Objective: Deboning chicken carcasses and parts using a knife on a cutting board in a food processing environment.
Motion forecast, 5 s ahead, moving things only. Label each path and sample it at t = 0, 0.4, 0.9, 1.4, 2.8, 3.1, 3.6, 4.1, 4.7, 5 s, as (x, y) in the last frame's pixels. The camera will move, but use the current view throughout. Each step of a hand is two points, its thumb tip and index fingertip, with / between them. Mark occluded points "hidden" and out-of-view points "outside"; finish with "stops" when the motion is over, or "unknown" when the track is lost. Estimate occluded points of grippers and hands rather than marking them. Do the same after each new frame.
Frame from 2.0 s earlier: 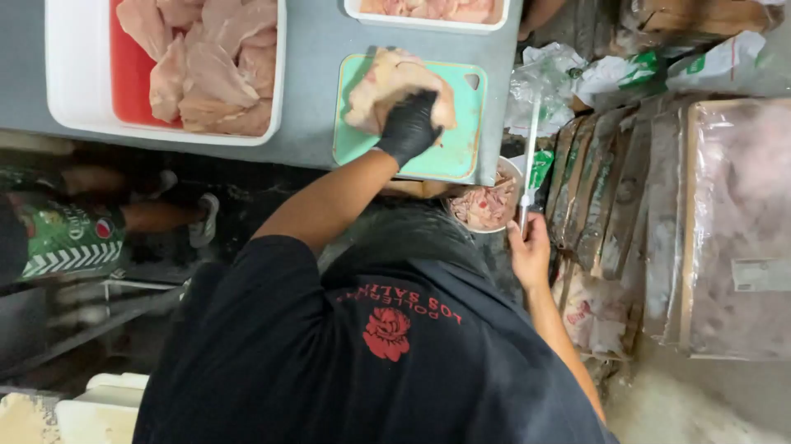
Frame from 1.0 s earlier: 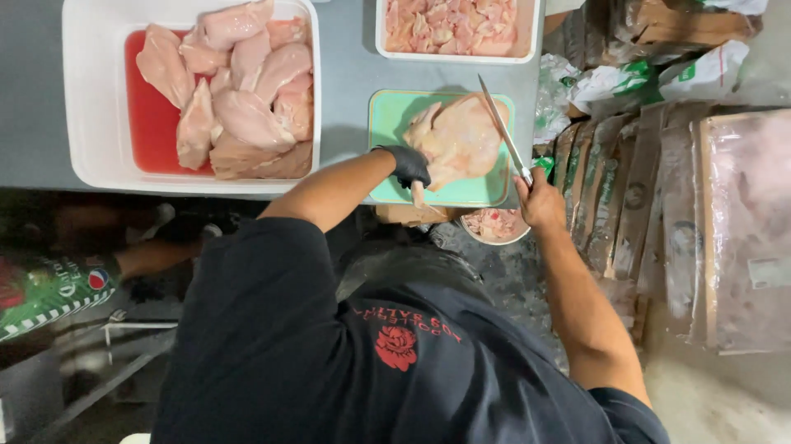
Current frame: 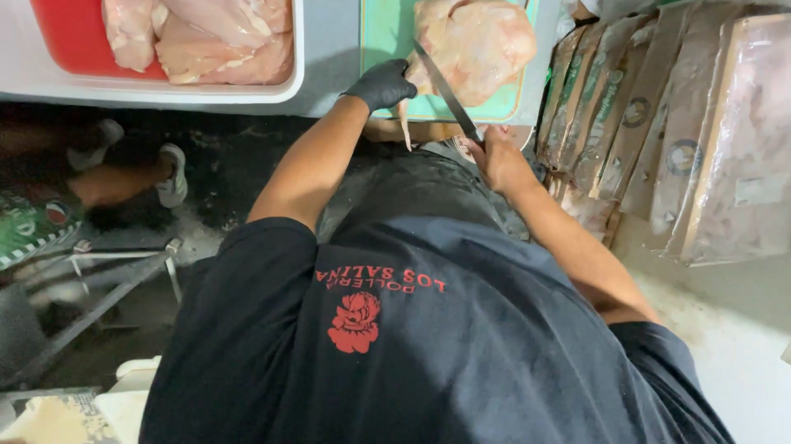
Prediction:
large kitchen knife: (450, 99) (456, 115) (467, 122) (449, 102) (451, 111) (458, 111) (457, 108) (448, 117) (467, 169) (467, 155)
raw chicken wing: (405, 109) (406, 112) (409, 110) (414, 108) (399, 87) (395, 69) (393, 81) (404, 67) outside hidden
left hand: (412, 97)/(408, 89) (410, 102)/(413, 81) (407, 105)/(412, 82) (407, 95)/(401, 87) (415, 58)/(420, 49) (393, 53)/(397, 40) (384, 73)/(382, 59) (404, 62)/(413, 47) outside unknown
right hand: (471, 149)/(488, 151) (479, 159)/(495, 159) (494, 160)/(511, 162) (472, 141)/(490, 145) (474, 130)/(492, 166) (479, 143)/(485, 166) (482, 145)/(486, 162) (466, 126)/(479, 160) (494, 197)/(500, 220) (487, 189)/(491, 206)

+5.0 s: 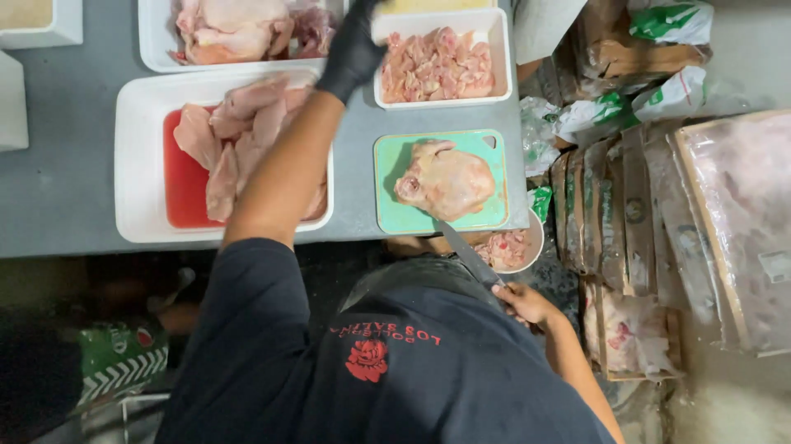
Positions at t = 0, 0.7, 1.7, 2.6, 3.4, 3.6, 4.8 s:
whole raw chicken: (447, 180) (466, 167) (480, 164) (457, 178) (467, 183) (472, 192) (465, 168)
large kitchen knife: (470, 257) (504, 238) (489, 177) (453, 215) (457, 219) (479, 237) (512, 225)
raw chicken wing: (431, 148) (439, 200) (427, 197) (429, 212) (409, 203) (422, 212) hidden
right hand: (493, 284)/(502, 300) (513, 271)/(518, 290) (500, 214)/(519, 224) (474, 246)/(493, 247) (471, 243)/(492, 244) (501, 257)/(520, 269) (531, 261)/(524, 280)

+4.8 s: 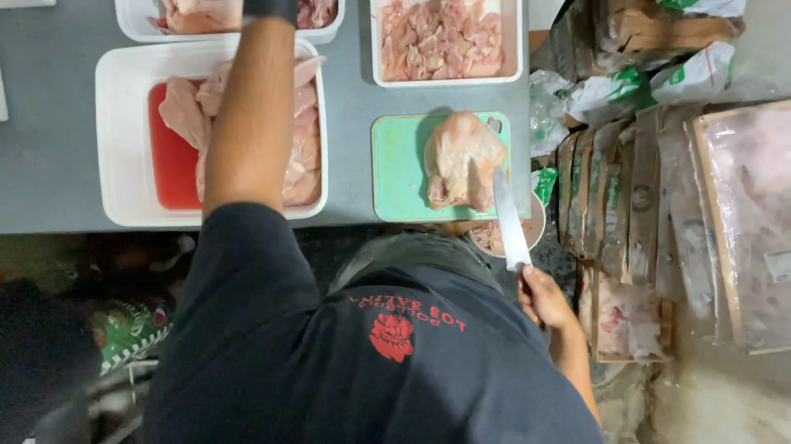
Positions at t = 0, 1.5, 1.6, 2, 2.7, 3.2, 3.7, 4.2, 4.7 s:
whole raw chicken: (465, 160) (459, 151) (458, 152) (449, 149) (436, 144) (438, 158) (459, 172) (464, 172) (457, 177)
large kitchen knife: (510, 224) (561, 272) (561, 278) (591, 259) (599, 277) (614, 258) (565, 252) (513, 202) (473, 217)
right hand: (528, 264)/(520, 282) (551, 314)/(543, 330) (550, 319)/(542, 335) (589, 300)/(584, 316) (594, 317)/(590, 331) (602, 296)/(597, 309) (552, 292)/(559, 306) (509, 249)/(522, 254) (466, 236)/(478, 241)

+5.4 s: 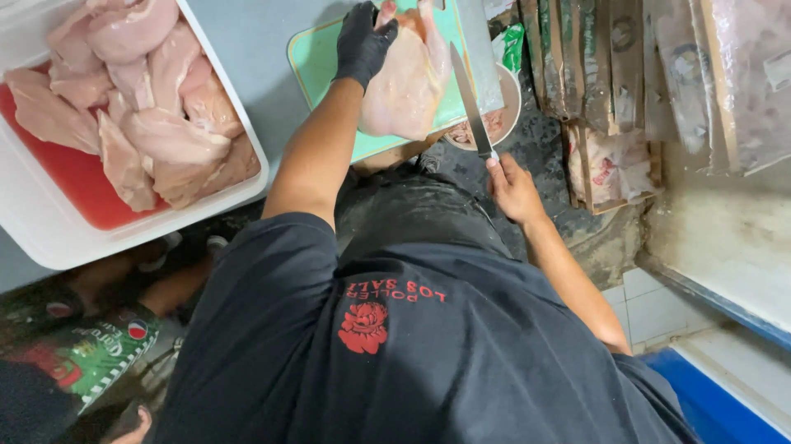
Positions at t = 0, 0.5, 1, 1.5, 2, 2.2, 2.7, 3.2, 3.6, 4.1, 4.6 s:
whole raw chicken: (404, 76) (430, 89) (439, 59) (414, 87) (435, 67) (437, 58) (425, 69) (419, 79) (413, 71) (410, 78) (389, 73)
large kitchen knife: (471, 105) (466, 65) (479, 27) (470, 57) (455, 108) (444, 99) (444, 111) (437, 80) (429, 97) (486, 117) (448, 89)
left hand: (392, 19)/(379, 4) (438, 49)/(423, 59) (485, 89)/(468, 100) (398, 52)/(384, 70) (421, 41)/(398, 66) (421, 30)/(399, 59) (400, 37)/(388, 62) (422, 55)/(399, 84) (398, 35)/(377, 66) (377, 26)/(351, 46) (403, 74)/(374, 30)
right hand: (489, 160)/(498, 176) (475, 132)/(484, 121) (483, 72)/(487, 74) (475, 106)/(480, 106) (473, 168)/(487, 174) (462, 151)/(462, 142) (467, 161)/(474, 171) (447, 116)/(462, 121) (447, 143)/(460, 154) (500, 166)/(511, 177) (467, 139)/(483, 139)

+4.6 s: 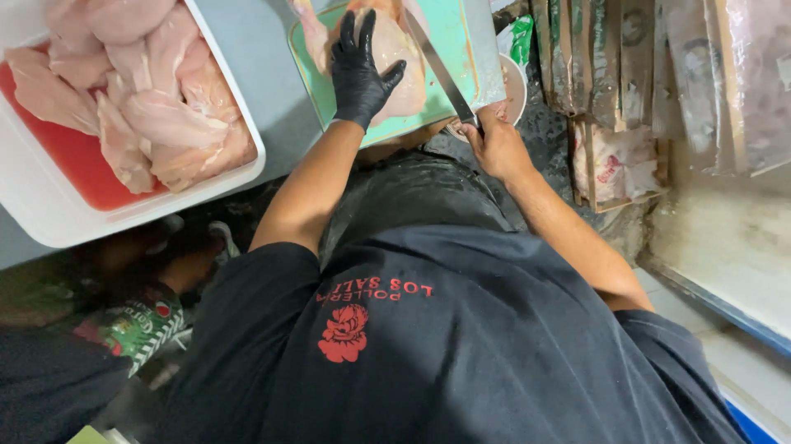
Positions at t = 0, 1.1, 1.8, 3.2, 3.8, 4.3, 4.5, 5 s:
whole raw chicken: (387, 59) (387, 70) (390, 58) (419, 69) (420, 72) (426, 65) (423, 63) (420, 64)
large kitchen knife: (445, 76) (431, 41) (450, 31) (486, 112) (487, 110) (501, 101) (492, 116) (496, 114)
left hand: (401, 61)/(371, 13) (405, 68)/(402, 18) (393, 68)/(392, 29) (428, 69)/(422, 36) (411, 35)/(408, 23) (411, 24)/(417, 19) (424, 16)/(423, 5) (418, 29)/(432, 18)
right hand: (464, 129)/(480, 129) (444, 69)/(459, 75) (463, 66)/(479, 71) (498, 152)/(509, 165) (502, 147)/(512, 165) (511, 144)/(526, 155) (504, 152)/(514, 168) (505, 153)/(515, 168)

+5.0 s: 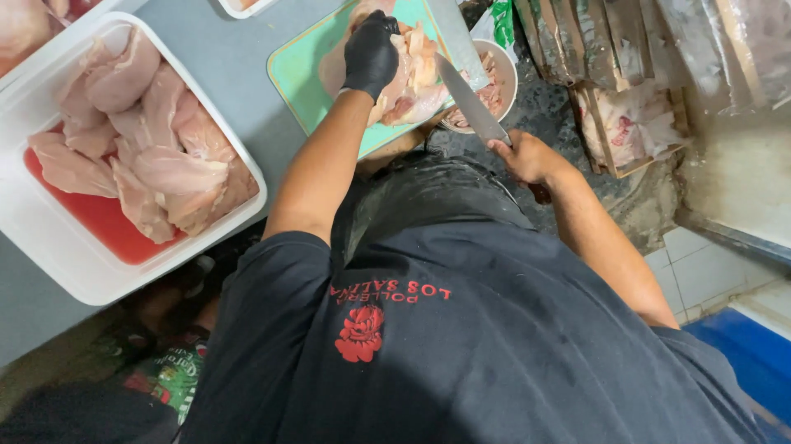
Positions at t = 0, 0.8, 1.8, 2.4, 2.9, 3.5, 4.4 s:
whole raw chicken: (393, 72) (393, 74) (397, 62) (394, 73) (379, 73) (370, 77) (403, 52)
large kitchen knife: (472, 105) (479, 105) (496, 61) (428, 133) (423, 137) (459, 101) (471, 91)
left hand: (384, 39)/(395, 26) (395, 44)/(389, 41) (386, 61)/(376, 49) (348, 59)/(352, 49) (301, 81)/(294, 80) (353, 114)/(348, 136) (351, 66)/(355, 54)
right hand: (489, 141)/(503, 153) (500, 162)/(512, 158) (498, 124)/(528, 126) (457, 146)/(462, 159) (458, 148)/(482, 156) (489, 137)/(506, 141) (495, 132)/(518, 130)

